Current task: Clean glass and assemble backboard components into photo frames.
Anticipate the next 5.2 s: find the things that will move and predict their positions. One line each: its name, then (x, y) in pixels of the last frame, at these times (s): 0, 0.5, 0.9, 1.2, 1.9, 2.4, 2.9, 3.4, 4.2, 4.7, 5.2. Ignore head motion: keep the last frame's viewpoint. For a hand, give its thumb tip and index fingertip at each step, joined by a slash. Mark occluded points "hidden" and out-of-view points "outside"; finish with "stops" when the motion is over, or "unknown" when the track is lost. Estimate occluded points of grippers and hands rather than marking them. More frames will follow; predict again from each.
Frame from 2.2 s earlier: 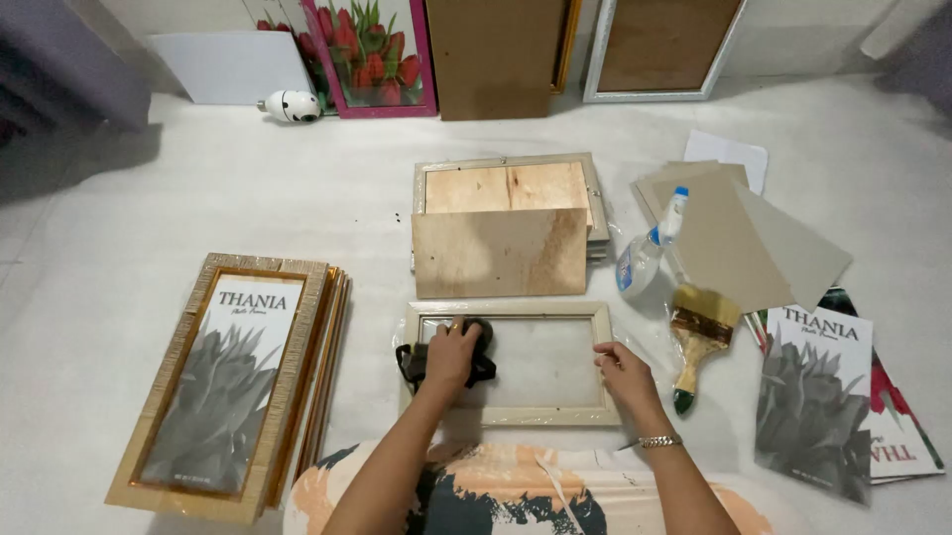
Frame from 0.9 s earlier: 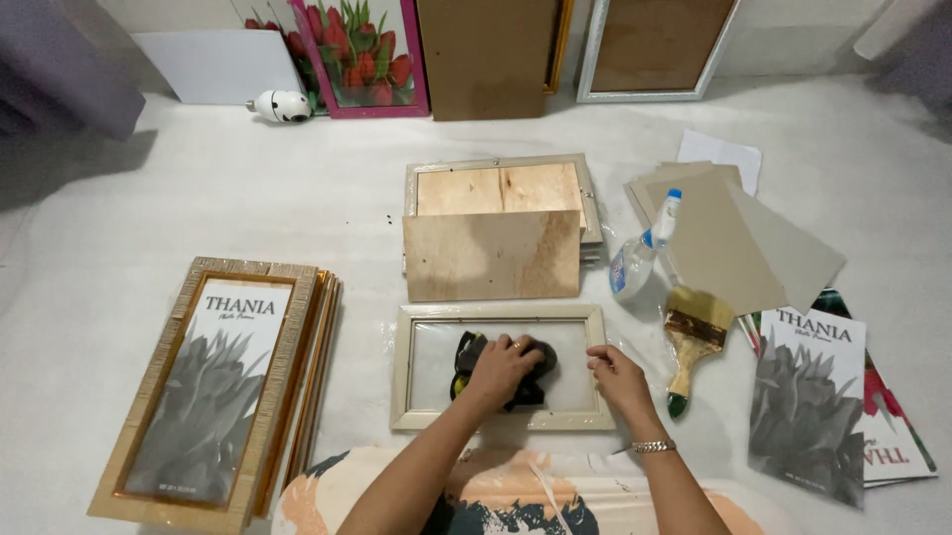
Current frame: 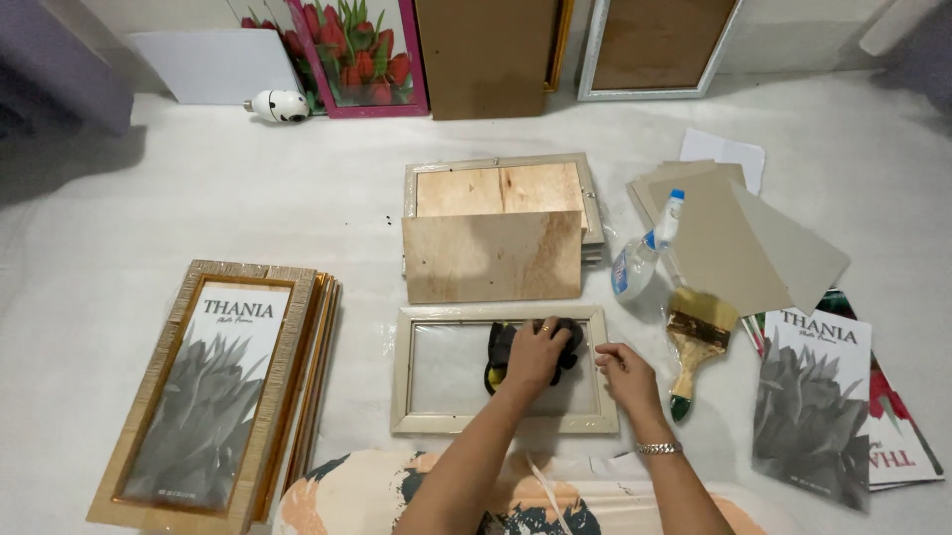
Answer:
black and yellow cleaning cloth: (530, 354) (538, 368) (547, 367) (546, 385) (541, 396) (508, 382) (480, 352) (454, 413) (417, 422) (423, 354) (415, 426)
left hand: (563, 346)/(567, 334) (570, 370)/(573, 363) (582, 360)/(585, 352) (575, 388)/(579, 377) (568, 406)/(580, 399) (531, 386)/(535, 375) (493, 355)/(500, 345) (457, 411)/(477, 404) (421, 416)/(438, 400) (431, 339)/(435, 328) (423, 416)/(425, 405)

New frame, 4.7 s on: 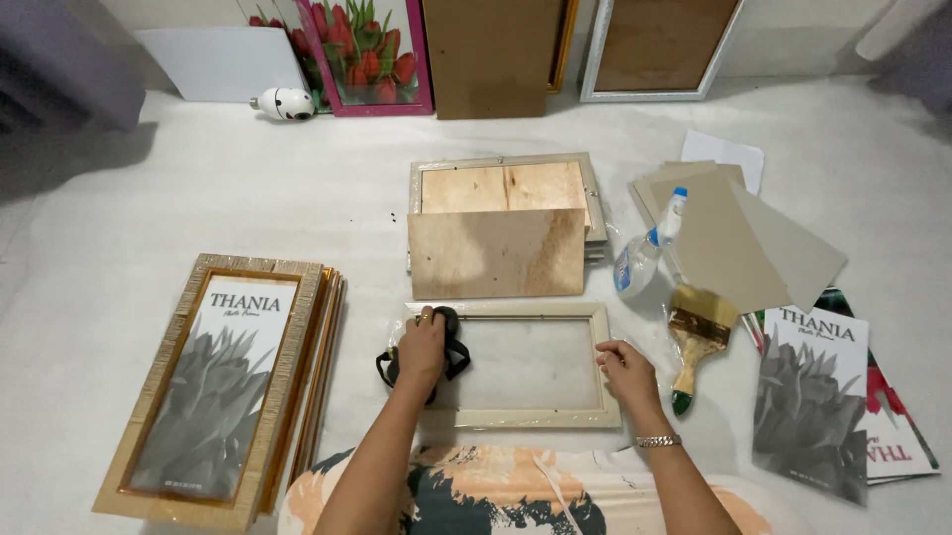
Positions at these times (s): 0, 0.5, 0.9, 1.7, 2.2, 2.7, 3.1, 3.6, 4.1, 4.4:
black and yellow cleaning cloth: (425, 349) (417, 421) (426, 351) (447, 353) (482, 394) (513, 377) (517, 354) (540, 397) (543, 345) (558, 399)
left hand: (433, 335)/(438, 323) (425, 410)/(427, 400) (433, 335)/(436, 327) (461, 342)/(467, 328) (508, 393)/(510, 387) (533, 375)/(536, 358) (528, 372)/(543, 337) (552, 403)/(566, 390) (561, 336)/(566, 320) (581, 400)/(583, 386)

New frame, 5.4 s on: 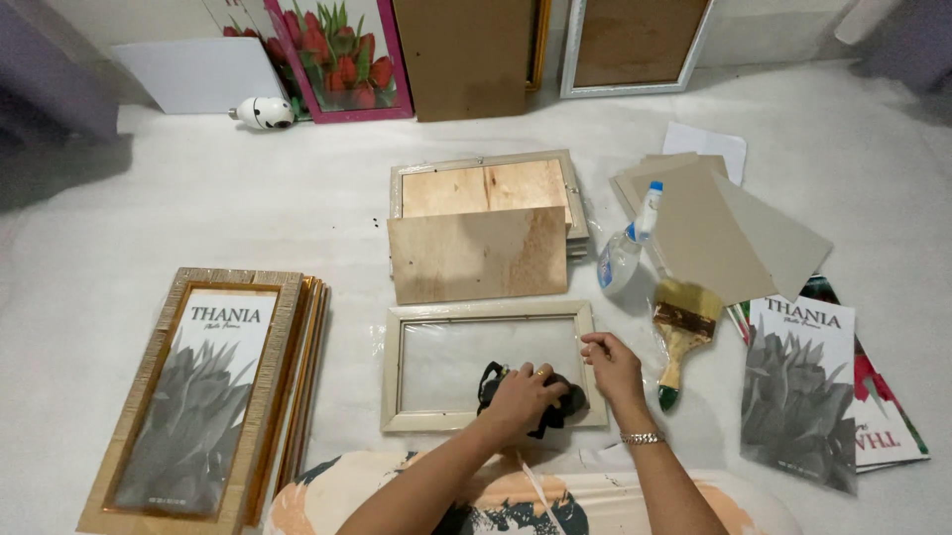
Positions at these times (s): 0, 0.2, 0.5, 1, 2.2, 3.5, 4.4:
black and yellow cleaning cloth: (531, 398) (534, 372) (531, 343) (500, 368) (432, 408) (417, 352) (486, 389)
left hand: (541, 416)/(557, 392) (555, 365)/(558, 352) (558, 335)/(556, 321) (521, 364)/(531, 350) (452, 396)/(452, 385) (427, 327)/(419, 326) (496, 366)/(488, 355)

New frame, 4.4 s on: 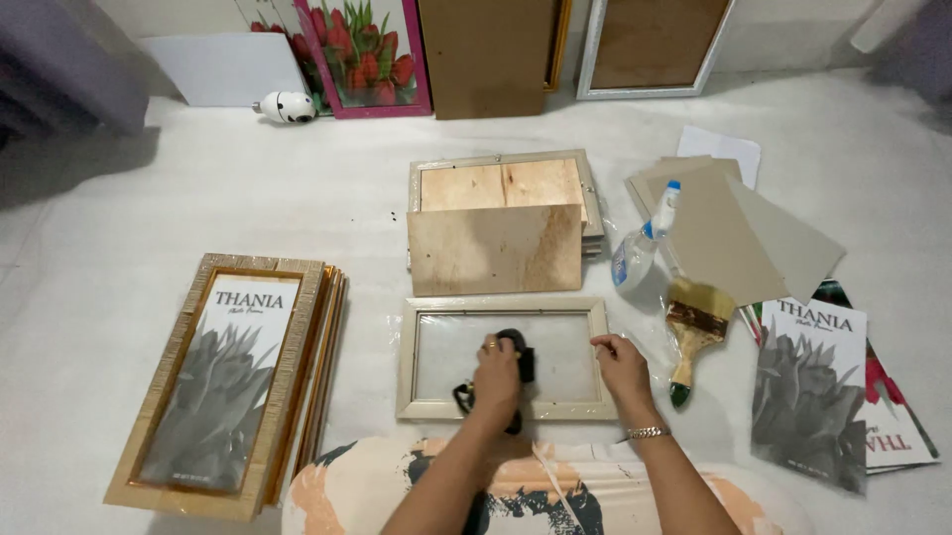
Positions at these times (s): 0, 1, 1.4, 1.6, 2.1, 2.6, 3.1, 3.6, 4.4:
black and yellow cleaning cloth: (500, 379) (472, 370) (517, 358) (577, 359) (456, 388) (533, 380) (471, 395) (566, 364) (599, 385)
left hand: (511, 356)/(503, 346) (429, 376)/(419, 358) (425, 379)/(409, 359) (418, 383)/(407, 355) (418, 395)/(407, 356) (417, 390)/(411, 358) (415, 383)/(408, 358) stops
right hand: (601, 352)/(591, 344) (447, 369)/(451, 339) (505, 348)/(504, 324) (569, 351)/(568, 328) (436, 390)/(430, 364) (513, 373)/(501, 356) (458, 401)/(444, 376) (551, 355)/(564, 341) (584, 381)/(570, 369)

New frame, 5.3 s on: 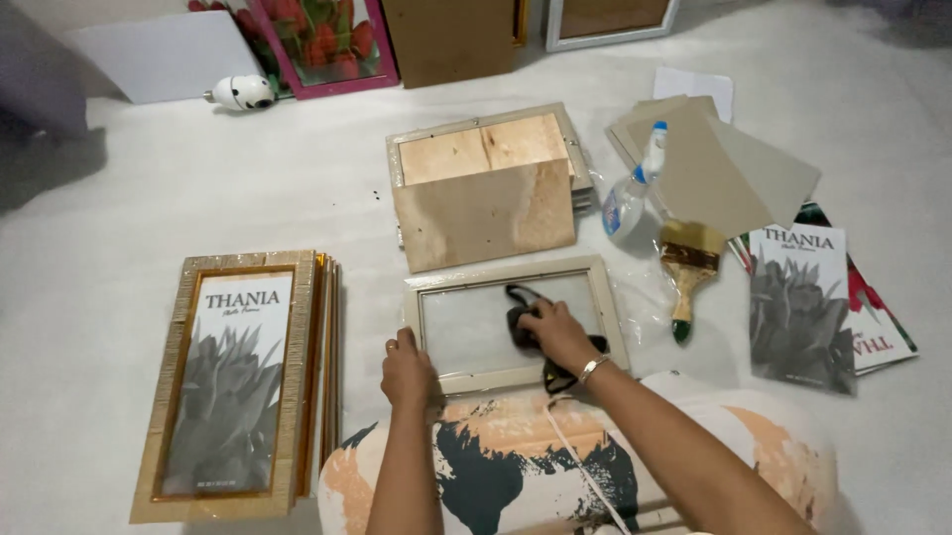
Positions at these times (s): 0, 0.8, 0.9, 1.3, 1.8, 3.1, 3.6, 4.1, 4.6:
black and yellow cleaning cloth: (547, 339) (706, 308) stops
gray tulip THANIA paper insert: (800, 306) (800, 306) (816, 299) (828, 303) (837, 236) (511, 347) (500, 328) stops
left hand: (420, 356)/(412, 337) (425, 352)/(412, 331) (426, 351)/(413, 329) (436, 343)/(422, 320) (440, 338)/(431, 316) (442, 358)/(420, 322) (468, 349)/(452, 313) (450, 363)/(426, 318) (493, 364)/(477, 320)
right hand: (534, 333)/(519, 325) (763, 285)/(776, 272) (762, 299)/(788, 291) (767, 304)/(788, 300) (841, 288)/(854, 265) (585, 325)/(583, 304) (562, 327)/(559, 298) (557, 331)/(560, 299) (533, 352)/(524, 313)

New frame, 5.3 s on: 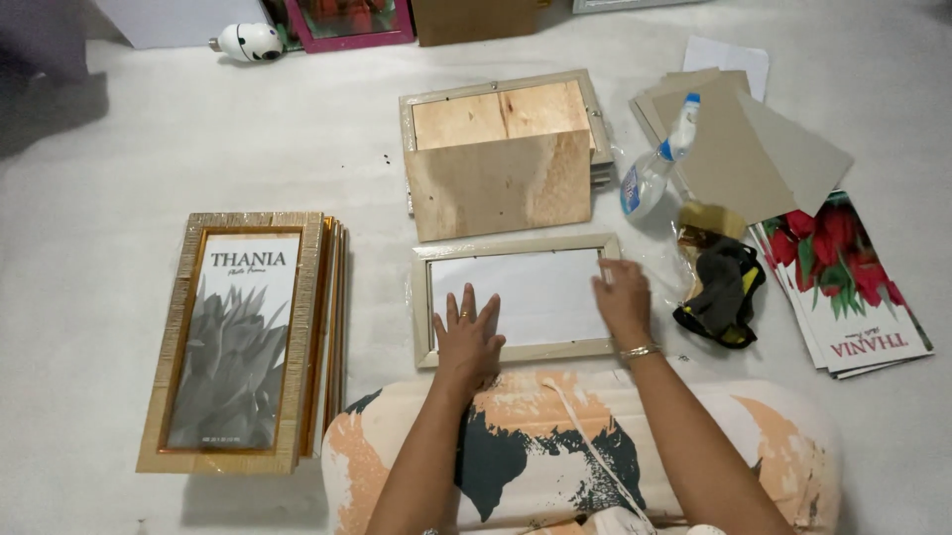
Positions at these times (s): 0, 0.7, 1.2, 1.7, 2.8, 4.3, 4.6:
clear plastic sheet: (659, 276) (653, 277) (652, 268) (680, 227) (516, 305) stops
left hand: (503, 340)/(497, 297) (503, 338)/(496, 296) (500, 340)/(494, 298) (500, 341)/(494, 298) (464, 316)/(424, 289) (450, 311)/(411, 291) (448, 312)/(412, 289)
right hand: (596, 281)/(598, 266) (651, 282)/(694, 289) (671, 278)/(680, 280) (723, 237)/(747, 232) (531, 319)/(510, 298) (612, 291)/(625, 281) (604, 294)/(627, 281)

